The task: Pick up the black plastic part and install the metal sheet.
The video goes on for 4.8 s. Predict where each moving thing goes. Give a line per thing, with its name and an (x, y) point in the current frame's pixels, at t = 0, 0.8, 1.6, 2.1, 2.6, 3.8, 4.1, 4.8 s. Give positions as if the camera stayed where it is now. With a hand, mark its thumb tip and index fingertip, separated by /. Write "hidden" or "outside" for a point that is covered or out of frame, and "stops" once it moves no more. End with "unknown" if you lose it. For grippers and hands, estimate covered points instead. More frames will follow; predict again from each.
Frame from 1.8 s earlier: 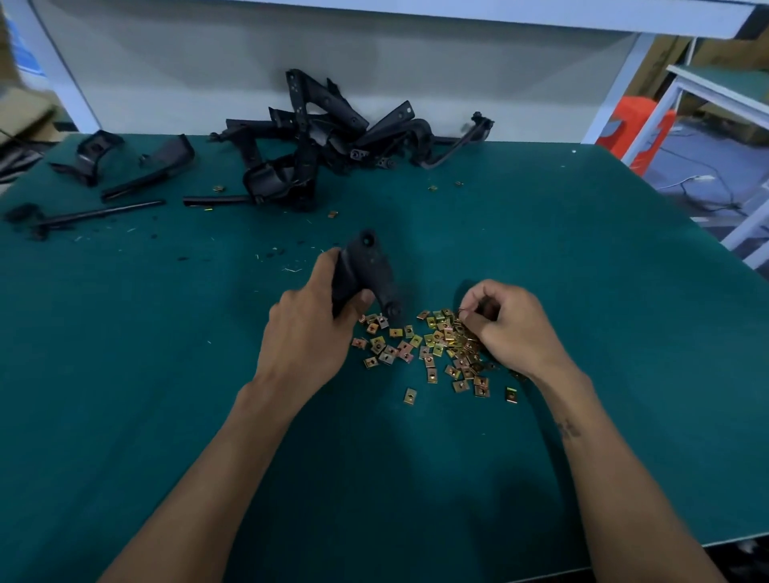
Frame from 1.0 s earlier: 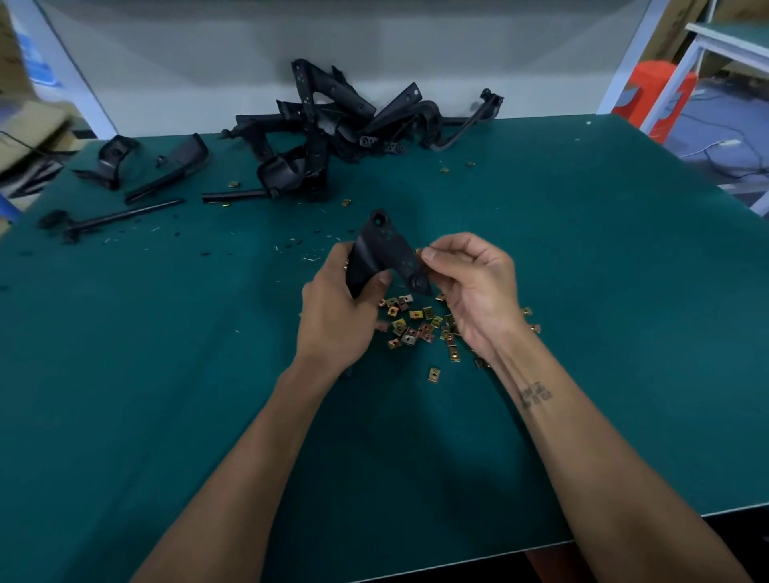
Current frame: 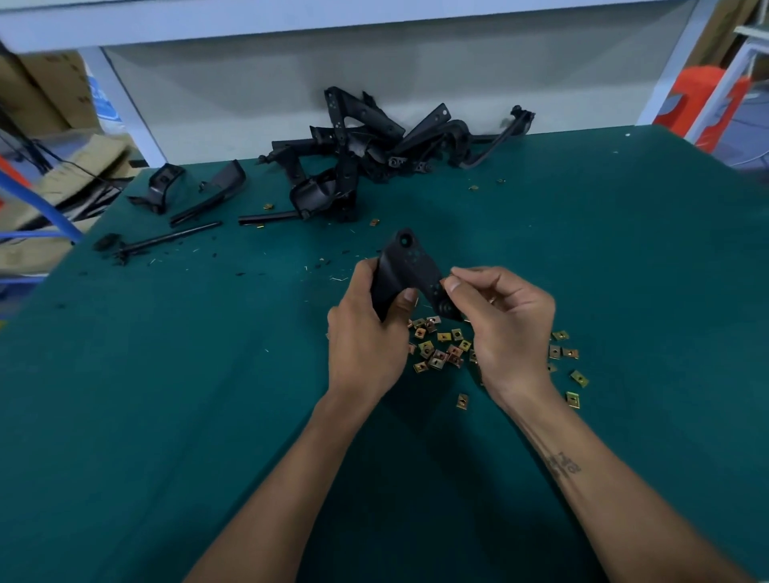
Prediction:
black plastic bracket: (402, 267) (396, 265) (422, 274) (423, 273) (438, 281) (449, 282) (458, 286) (455, 285)
small brass metal clip: (445, 281) (430, 287) (460, 294) (460, 295) (476, 308) (485, 317) stops
small brass metal clip: hidden hidden hidden (501, 294) (486, 264) (487, 273) (496, 278) (491, 278)
left hand: (409, 286)/(398, 278) (404, 286)/(391, 283) (412, 300)/(417, 296) (418, 300)/(420, 298) (429, 302)/(434, 291) (439, 307)/(442, 290) (445, 308)/(448, 288) (444, 306)/(443, 283)
right hand: (450, 279)/(451, 273) (420, 302)/(433, 284) (500, 309)/(489, 295) (503, 299)/(495, 288) (485, 274)/(478, 255) (488, 271)/(483, 254) (500, 276)/(506, 257) (493, 275)/(497, 229)

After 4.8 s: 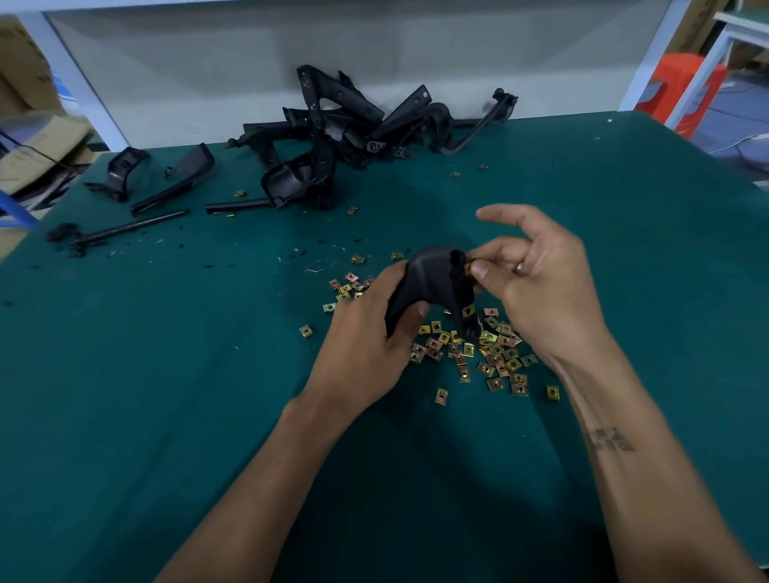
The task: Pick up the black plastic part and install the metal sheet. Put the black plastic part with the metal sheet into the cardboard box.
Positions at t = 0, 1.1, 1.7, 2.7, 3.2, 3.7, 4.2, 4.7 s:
black plastic bracket: (433, 276) (424, 269) (409, 264) outside outside hidden hidden hidden
small brass metal clip: (469, 310) (462, 301) (448, 299) outside hidden hidden hidden hidden
small brass metal clip: (470, 268) (456, 263) (435, 262) outside hidden hidden hidden hidden
left hand: (421, 299)/(420, 274) (413, 293)/(413, 276) (402, 290)/(405, 273) outside outside (533, 285)/(569, 280) (394, 280)/(409, 280) (439, 280)/(471, 292)
right hand: (472, 265)/(475, 217) (460, 267)/(469, 252) (458, 277)/(455, 229) outside outside (743, 327)/(758, 305) (488, 164)/(476, 142) (470, 124)/(466, 119)

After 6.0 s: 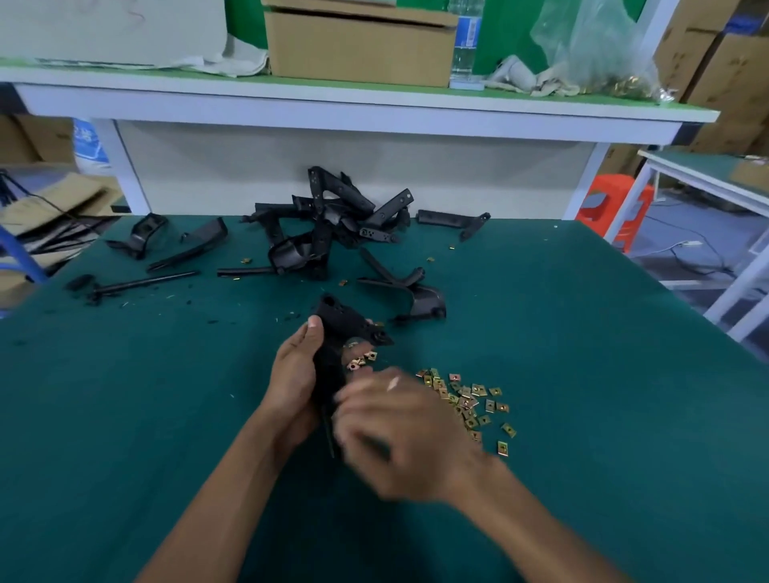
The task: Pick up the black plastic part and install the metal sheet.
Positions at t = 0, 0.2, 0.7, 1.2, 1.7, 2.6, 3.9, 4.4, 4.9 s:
black plastic bracket: (335, 337) (343, 342) (344, 352) (346, 344) (354, 326) stops
small brass metal clip: hidden hidden hidden hidden (406, 336) (414, 331) (380, 346) (371, 345) (372, 342)
left hand: (323, 315)/(352, 325) (324, 323)/(354, 340) (326, 313)/(357, 374) (368, 366)/(353, 348) (355, 343)/(341, 301) (359, 345)/(340, 330) (357, 342)/(333, 326) (351, 340)/(331, 326) (356, 344)/(336, 325)
right hand: (347, 421)/(351, 437) (472, 293)/(458, 306) (437, 376)/(430, 366) (435, 367)/(434, 366) (415, 342)/(401, 339) (414, 337)/(406, 327) (384, 343)/(388, 341) (400, 332)/(379, 345) (382, 374)/(381, 372)

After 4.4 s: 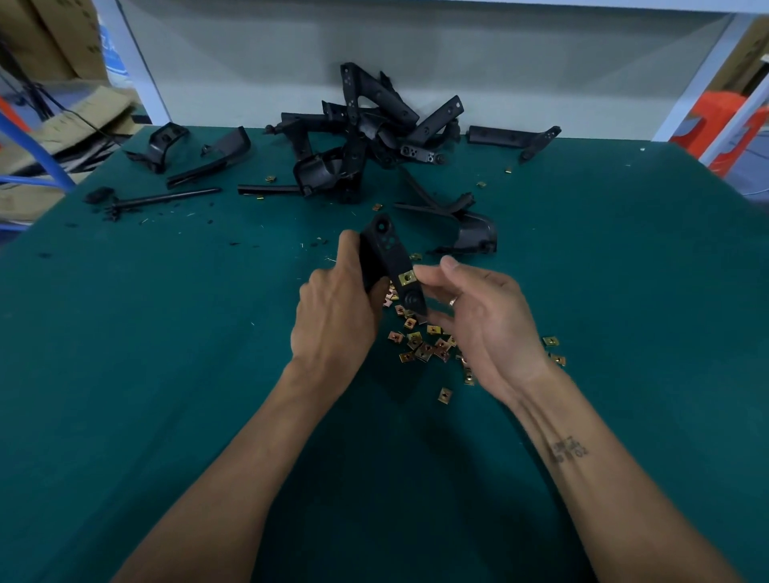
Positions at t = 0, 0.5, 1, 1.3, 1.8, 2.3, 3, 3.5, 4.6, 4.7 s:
black plastic bracket: (382, 252) (385, 254) (402, 267) (420, 273) (439, 271) (440, 272) (446, 278) (442, 274) (434, 266) (437, 264)
small brass metal clip: (407, 278) (408, 274) (411, 285) (431, 291) (459, 309) (460, 309) (464, 317) (462, 312) (459, 304) (462, 302)
small brass metal clip: hidden hidden hidden hidden (474, 260) (470, 269) (474, 276) (470, 272) hidden hidden
left hand: (383, 271)/(361, 252) (389, 276)/(367, 252) (417, 300)/(391, 280) (413, 293)/(398, 244) (420, 301)/(411, 245) (421, 303)/(413, 246) (427, 306)/(418, 250) (422, 303)/(411, 247) (420, 295)/(406, 243) (422, 294)/(406, 241)
right hand: (445, 262)/(417, 277) (417, 312)/(416, 310) (442, 304)/(427, 304) (467, 272)/(474, 247) (473, 271)/(469, 250) (471, 273)/(489, 222) (476, 272)/(545, 169) (477, 267)/(549, 152) (463, 261)/(467, 255) (463, 258)/(471, 254)

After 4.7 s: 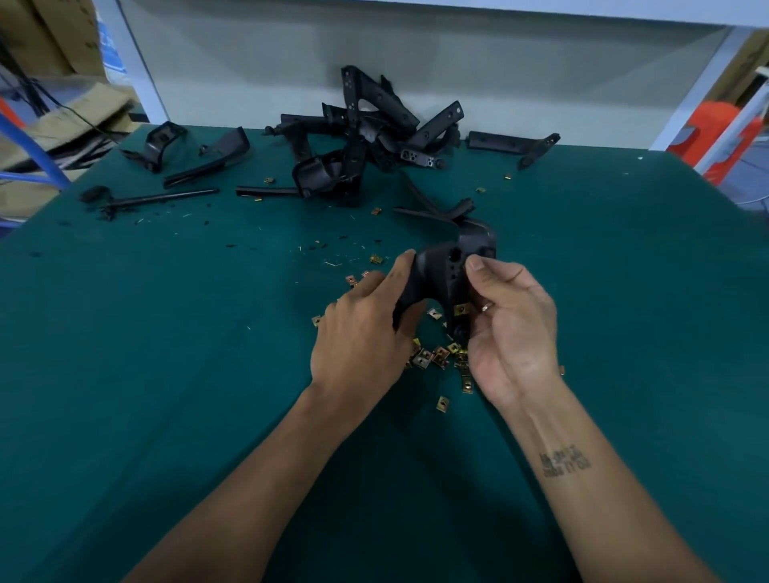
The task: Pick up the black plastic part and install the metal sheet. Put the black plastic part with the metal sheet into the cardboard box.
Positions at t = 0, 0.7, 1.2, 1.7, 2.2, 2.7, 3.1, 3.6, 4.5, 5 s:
black plastic bracket: (437, 270) (433, 269) (429, 266) (429, 269) (389, 252) (459, 234) outside outside hidden hidden
small brass metal clip: (461, 309) (459, 306) (457, 305) (456, 307) (416, 262) (493, 198) outside hidden hidden hidden
small brass metal clip: hidden hidden (458, 261) (452, 267) (395, 231) (463, 177) outside hidden hidden hidden
left hand: (421, 301)/(406, 247) (421, 298)/(407, 247) (417, 296)/(404, 243) (416, 298)/(404, 245) (395, 274)/(392, 264) (449, 271)/(459, 263) outside outside (427, 302)/(450, 307) (417, 285)/(428, 267)
right hand: (463, 265)/(471, 262) (468, 265)/(476, 262) (460, 264)/(470, 265) (459, 272)/(463, 273) (401, 300)/(423, 233) (457, 316)/(463, 299) outside outside (511, 270)/(506, 260) (491, 232)/(499, 236)

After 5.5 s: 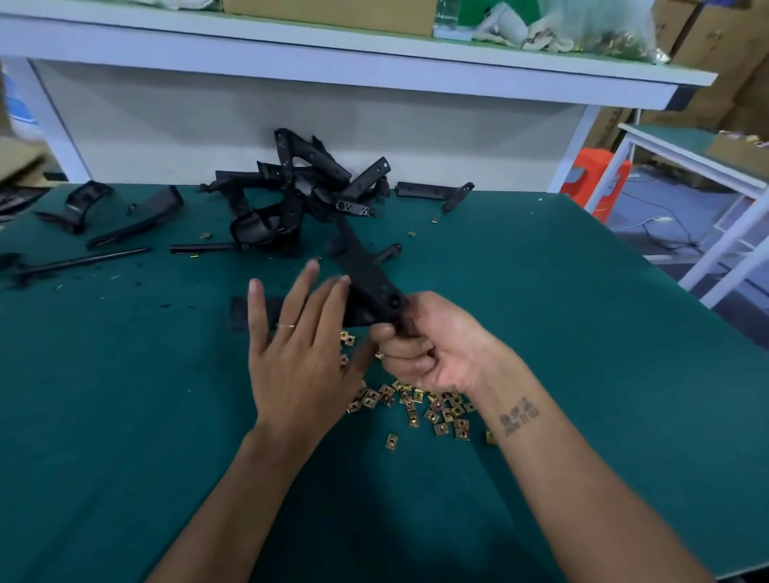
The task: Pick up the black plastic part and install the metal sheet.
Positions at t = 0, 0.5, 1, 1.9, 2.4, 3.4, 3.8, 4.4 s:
black plastic bracket: (361, 295) (327, 291) (352, 326) (369, 334) (368, 333) (361, 331) (366, 331) (354, 317)
small brass metal clip: hidden hidden hidden (397, 319) (396, 322) (391, 325) (388, 336) (372, 311)
left hand: (372, 323)/(337, 286) (352, 312)/(312, 329) (354, 333)/(332, 351) (368, 347)/(349, 354) (369, 346)/(353, 346) (366, 340)/(352, 342) (367, 342)/(353, 344) (353, 326)/(338, 340)
right hand: (384, 318)/(394, 335) (375, 348)/(378, 346) (406, 311)/(404, 314) (396, 315)/(394, 306) (400, 320)/(397, 313) (395, 319)/(392, 321) (398, 317)/(396, 341) (413, 353)/(399, 347)

